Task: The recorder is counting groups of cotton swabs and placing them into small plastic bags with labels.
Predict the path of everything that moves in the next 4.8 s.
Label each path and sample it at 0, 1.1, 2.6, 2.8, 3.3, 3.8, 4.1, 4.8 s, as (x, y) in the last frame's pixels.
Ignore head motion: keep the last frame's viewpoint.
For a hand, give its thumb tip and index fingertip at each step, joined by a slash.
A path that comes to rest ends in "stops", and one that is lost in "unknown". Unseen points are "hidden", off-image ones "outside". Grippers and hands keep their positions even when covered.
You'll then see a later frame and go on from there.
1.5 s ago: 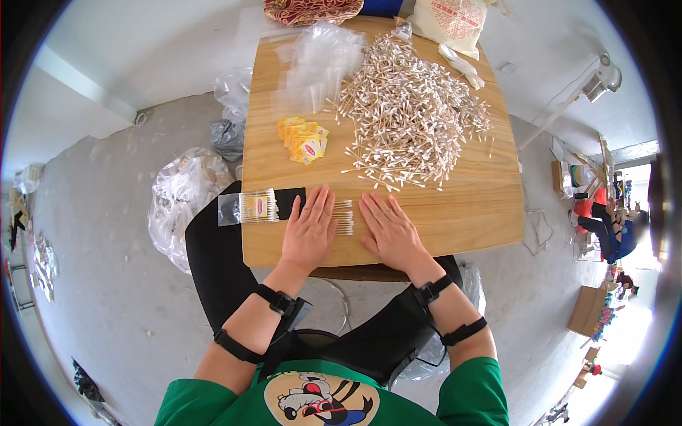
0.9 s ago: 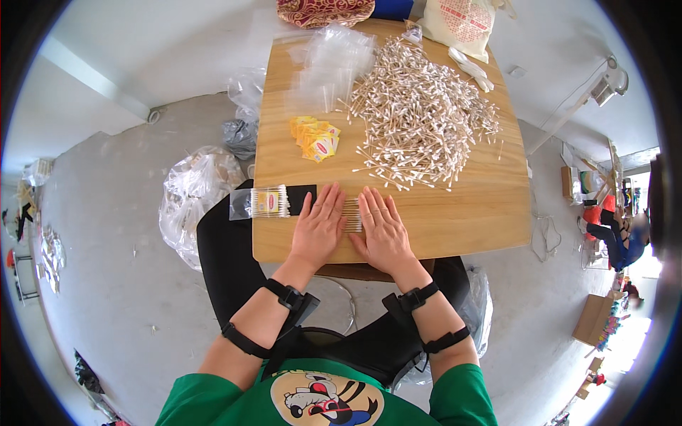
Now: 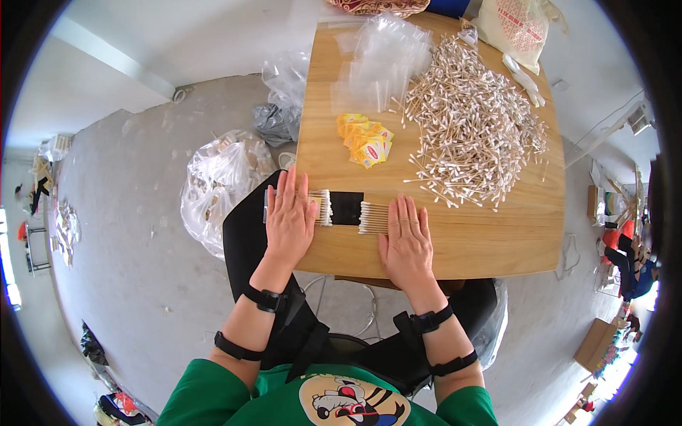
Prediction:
small labeled plastic bag of cotton swabs: (313, 208) (309, 204) (307, 207) (308, 207) (300, 203) (303, 204) (305, 205) (309, 207)
row of cotton swabs: (376, 217) (344, 211) (332, 207) (332, 208) (333, 210) hidden hidden hidden
left hand: (313, 203)/(305, 174) (301, 200)/(299, 172) (303, 204)/(309, 180) (301, 204)/(309, 181) (273, 202)/(292, 174) unknown
right hand: (384, 236)/(396, 203) (353, 230)/(362, 192) (337, 221)/(341, 187) (335, 222)/(341, 188) (339, 224)/(347, 189) (335, 202)/(336, 176) (344, 197)/(341, 173) (322, 231)/(337, 186)

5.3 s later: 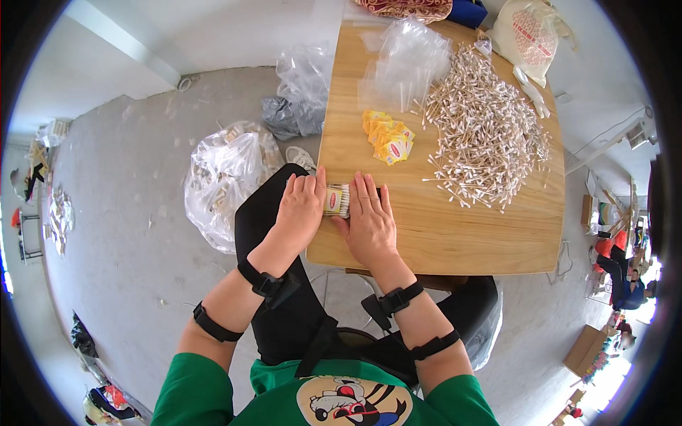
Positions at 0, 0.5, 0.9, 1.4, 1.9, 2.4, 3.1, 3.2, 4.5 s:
right hand: (337, 220)/(355, 182) (344, 202)/(352, 184) (345, 197)/(350, 187) (345, 186)/(349, 187) (349, 190)/(350, 186) (348, 194)/(349, 182) (351, 208)/(350, 179) (350, 210)/(351, 180) (316, 230)/(335, 187)

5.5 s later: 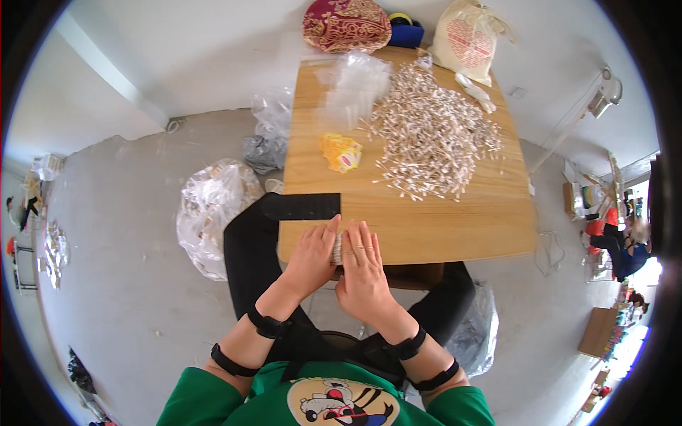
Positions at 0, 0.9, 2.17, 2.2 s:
small labeled plastic bag of cotton swabs: (337, 250) (369, 273) stops
left hand: (331, 254)/(336, 215) (379, 284)/(380, 248) (365, 282)/(361, 260) (365, 282)/(361, 261)
right hand: (346, 277)/(345, 232) (377, 285)/(380, 281) stops

